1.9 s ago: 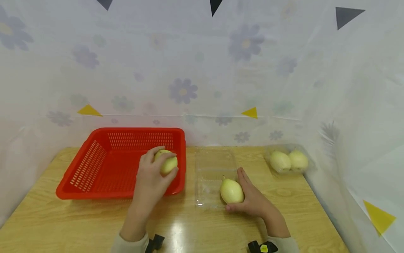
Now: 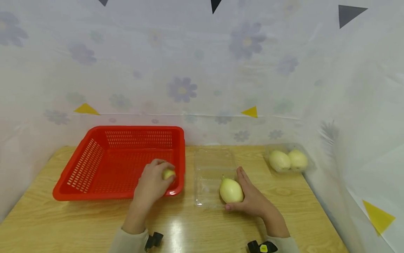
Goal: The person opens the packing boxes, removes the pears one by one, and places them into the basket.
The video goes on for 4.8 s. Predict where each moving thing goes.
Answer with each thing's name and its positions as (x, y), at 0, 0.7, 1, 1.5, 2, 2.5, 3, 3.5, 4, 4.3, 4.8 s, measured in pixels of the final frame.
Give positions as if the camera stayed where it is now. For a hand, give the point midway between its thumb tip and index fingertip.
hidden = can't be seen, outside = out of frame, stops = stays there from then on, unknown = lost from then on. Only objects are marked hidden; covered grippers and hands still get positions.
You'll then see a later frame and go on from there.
yellow pear: (167, 174) (167, 176) (167, 177) (167, 178) (163, 183) stops
left hand: (176, 173) (175, 172) (174, 173) (174, 175) (176, 172) (215, 184) (233, 202) (237, 206) (231, 200) (227, 193) (227, 193)

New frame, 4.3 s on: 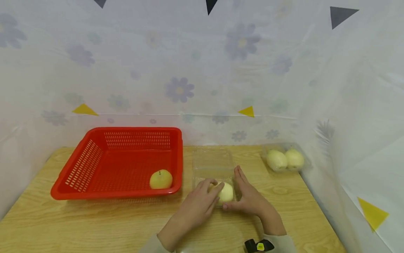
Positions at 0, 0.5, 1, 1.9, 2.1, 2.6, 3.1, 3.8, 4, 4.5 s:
pale yellow pear: (225, 193) (226, 191) (230, 191) (228, 188) (221, 186) (218, 187) (219, 188) (216, 184) (211, 181) (195, 172)
left hand: (224, 191) (224, 191) (230, 190) (233, 185) (228, 182) (224, 186) (226, 187) (222, 183) (218, 182) (202, 172)

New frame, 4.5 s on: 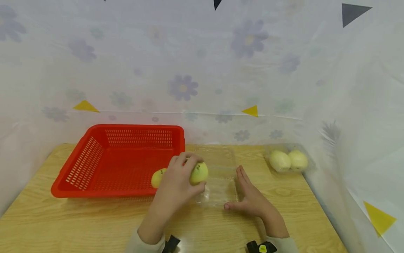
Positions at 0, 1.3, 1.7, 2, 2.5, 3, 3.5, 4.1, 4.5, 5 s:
pale yellow pear: (198, 172) (162, 159) (155, 160) (148, 161) (142, 165) (141, 170) (141, 174) (142, 178) stops
left hand: (205, 173) (168, 158) (161, 158) (154, 159) (148, 162) (147, 168) (147, 173) (148, 177) (147, 176) (150, 165)

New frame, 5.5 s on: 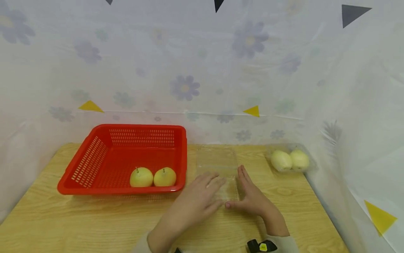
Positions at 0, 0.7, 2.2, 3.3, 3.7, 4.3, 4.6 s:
open clear plastic clamshell box: (217, 174) (215, 175) (205, 171) stops
left hand: (223, 188) (217, 192) (230, 190) (289, 174) (293, 176) (289, 178) (283, 179)

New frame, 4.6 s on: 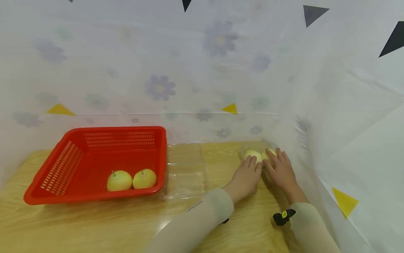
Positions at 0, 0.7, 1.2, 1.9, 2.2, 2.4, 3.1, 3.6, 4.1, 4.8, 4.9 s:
closed clear plastic box with two pears: (261, 157) (248, 164) (240, 169) (233, 174) stops
left hand: (261, 173) (249, 184) (240, 190) (233, 194) (233, 195) (236, 198) (245, 200) (245, 192) (253, 191) stops
right hand: (268, 155) (255, 162) (246, 167) (239, 173) (237, 173) (237, 174) (242, 171) (251, 170) (250, 172) (252, 171) (256, 168)

